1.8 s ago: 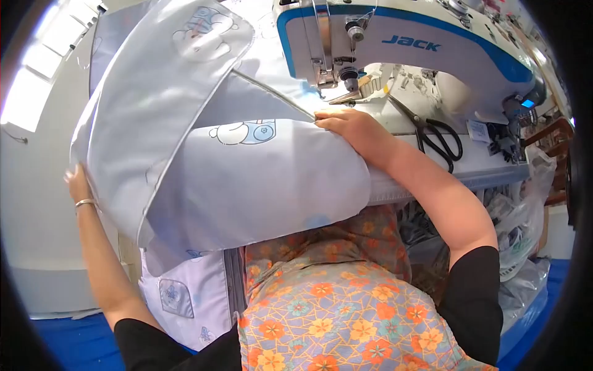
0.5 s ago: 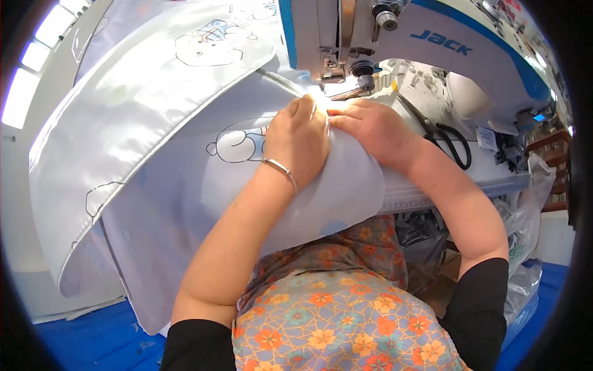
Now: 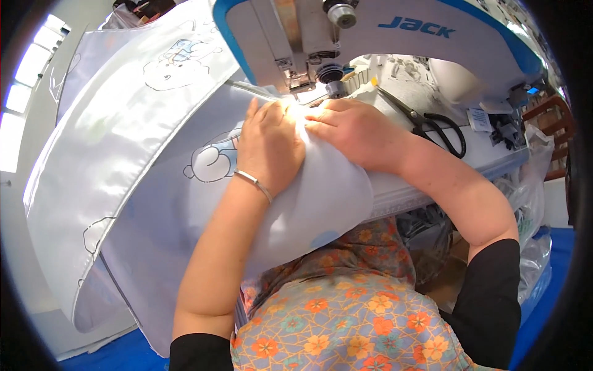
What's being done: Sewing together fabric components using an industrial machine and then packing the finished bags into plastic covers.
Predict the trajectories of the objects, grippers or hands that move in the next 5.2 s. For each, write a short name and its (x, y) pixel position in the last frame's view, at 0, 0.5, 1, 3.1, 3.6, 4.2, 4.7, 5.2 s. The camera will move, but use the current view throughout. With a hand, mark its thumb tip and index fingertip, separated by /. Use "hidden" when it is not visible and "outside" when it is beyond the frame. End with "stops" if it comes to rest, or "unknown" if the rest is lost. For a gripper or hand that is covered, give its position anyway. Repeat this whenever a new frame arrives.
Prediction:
large pale bear-print fabric bag body: (176, 162) (171, 165) (151, 176) (176, 234) (196, 246) (161, 229) (223, 194) (222, 200)
left hand: (295, 132)/(295, 110) (307, 249)/(312, 220) (217, 206)/(234, 188) (208, 121)/(188, 99) (232, 149)/(223, 119) (305, 155)/(298, 136) (275, 130)/(277, 109) (260, 129)/(268, 109)
right hand: (329, 137)/(309, 125) (319, 142)/(301, 126) (322, 153)/(303, 140) (295, 317)/(282, 311) (306, 303)/(293, 300) (322, 266)/(308, 265) (414, 239)/(413, 237) (406, 226)/(405, 227)

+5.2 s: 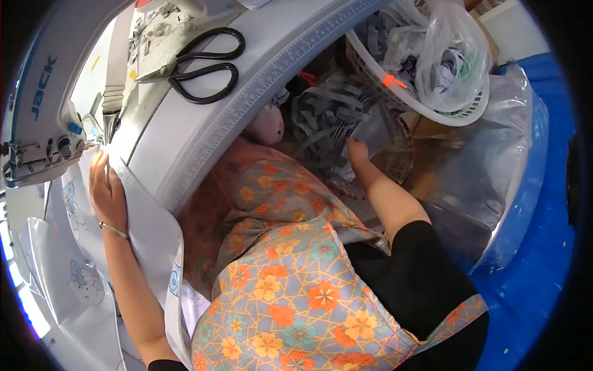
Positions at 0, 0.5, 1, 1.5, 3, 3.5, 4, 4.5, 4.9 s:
large pale bear-print fabric bag body: (93, 241) (79, 295) (171, 335) (90, 327) (88, 324) (82, 314) (77, 309) (60, 265) (59, 245)
gray-trimmed bear-print pocket panel: (372, 134) (388, 183) (89, 241) (130, 253) (132, 251) (130, 246) (132, 245) (110, 253) (104, 245)
left hand: (109, 171)/(106, 153) (110, 177)/(117, 161) (76, 276)/(75, 263) (118, 179)/(102, 158) (135, 158)/(125, 145) (134, 158)/(122, 144) (131, 160)/(123, 150) (123, 160)/(116, 156) (119, 160)/(111, 144)
right hand: (347, 141)/(349, 142) (410, 185)/(405, 189) (119, 216)/(89, 205) (179, 226)/(151, 228) (218, 266)/(202, 268) (126, 131)/(126, 128) (129, 131)/(129, 129) (159, 124)/(153, 121) (404, 18)/(406, 19)

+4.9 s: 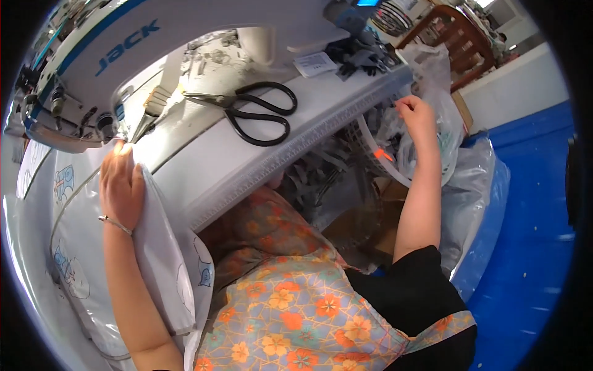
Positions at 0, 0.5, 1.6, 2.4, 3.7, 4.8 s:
large pale bear-print fabric bag body: (42, 232) (42, 225) (64, 316) (55, 311) (48, 298) (161, 332)
gray-trimmed bear-print pocket panel: (97, 250) (94, 248) (131, 263) (120, 266) (120, 258) (115, 236)
gray webbing strap: hidden (401, 114) (77, 205) (78, 208) (81, 195) (83, 157)
left hand: (133, 168)/(128, 148) (131, 167)/(129, 148) (81, 208)/(81, 218) (142, 171)/(142, 153) (146, 164)/(140, 151) (91, 165)/(91, 165)
right hand: (399, 104)/(399, 105) (386, 121)/(388, 118) (129, 169)/(110, 158) (162, 168)/(146, 161) (170, 157)/(157, 154) (184, 199)/(167, 196)

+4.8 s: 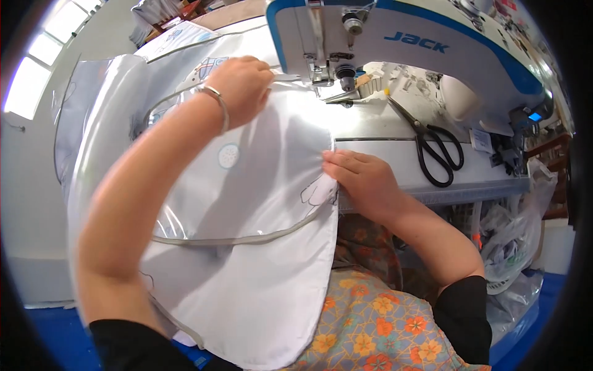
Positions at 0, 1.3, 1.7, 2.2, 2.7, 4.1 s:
large pale bear-print fabric bag body: (222, 274) (144, 163) (152, 160) (184, 152) (181, 146) (163, 117)
gray-trimmed bear-print pocket panel: (236, 162) (225, 127) (245, 150) (288, 129) (282, 117) (270, 116)
gray webbing strap: (278, 76) (217, 67) (217, 67) (217, 67) (217, 67) (250, 9)
left hand: (263, 88)/(261, 88) (86, 171)/(85, 169) (40, 156)/(28, 135) (310, 195)/(323, 153) (330, 173)/(321, 134) (282, 62)/(278, 47)
right hand: (339, 178)/(328, 166) (333, 162)/(321, 144) (332, 192)/(319, 176) (327, 249)/(317, 238) (337, 228)/(326, 223) (344, 159)/(326, 138)

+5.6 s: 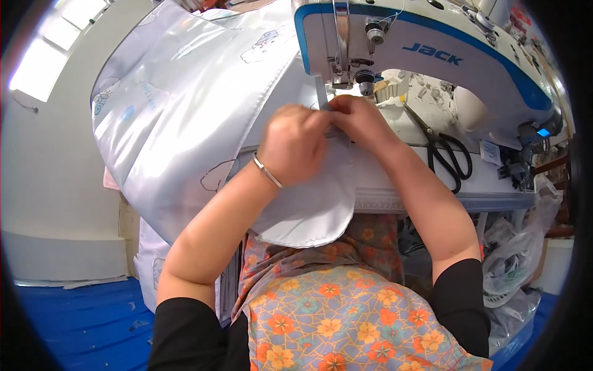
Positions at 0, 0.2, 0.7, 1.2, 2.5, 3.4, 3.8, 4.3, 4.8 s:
large pale bear-print fabric bag body: (213, 121) (213, 121) (213, 121) (218, 121) (225, 109) (223, 105) (220, 123) (210, 112) (211, 105)
gray-trimmed bear-print pocket panel: (292, 93) (292, 93) (292, 93) (272, 115) (273, 102) (282, 88) (291, 97) (277, 82) (274, 59)
gray webbing strap: (322, 95) (323, 90) (332, 104) (332, 108) (310, 86) hidden hidden hidden hidden
left hand: (322, 137)/(331, 130) (322, 118)/(334, 107) (329, 115)/(329, 115) (333, 125)/(335, 119) (325, 123)/(328, 118) (315, 147)/(316, 137) (257, 211)/(274, 190) (250, 177)/(269, 158) (262, 157)/(272, 139)
right hand: (329, 118)/(327, 112) (333, 123)/(328, 115) (341, 119)/(332, 103) (343, 114)/(352, 119) (356, 130)/(338, 118) (355, 138)/(342, 122) (359, 153)/(341, 143) (350, 139)/(332, 132) (352, 137)/(332, 120)

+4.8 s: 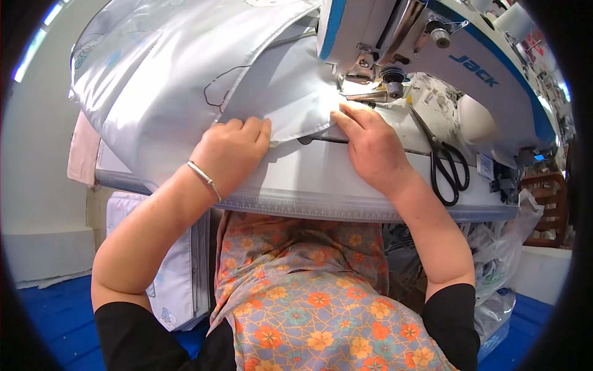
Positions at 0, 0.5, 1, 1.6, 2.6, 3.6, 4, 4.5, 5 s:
large pale bear-print fabric bag body: (199, 79) (214, 97) (202, 79) (198, 83) (205, 116) (208, 88) (204, 75) (203, 75) (185, 71)
left hand: (252, 146)/(265, 126) (323, 167)/(320, 167) (319, 121)/(318, 117) (305, 117)/(317, 113) (342, 128)/(332, 114) (311, 99)/(326, 99) (299, 80)/(316, 81) (303, 74)/(321, 75) (277, 68)/(286, 67)
right hand: (355, 133)/(336, 113) (356, 132)/(341, 110) (345, 134)/(336, 112) (286, 194)/(296, 170) (353, 207)/(358, 195) (348, 165)/(354, 160) (331, 152)/(335, 146) (331, 143)/(331, 137) (320, 135)/(320, 125)

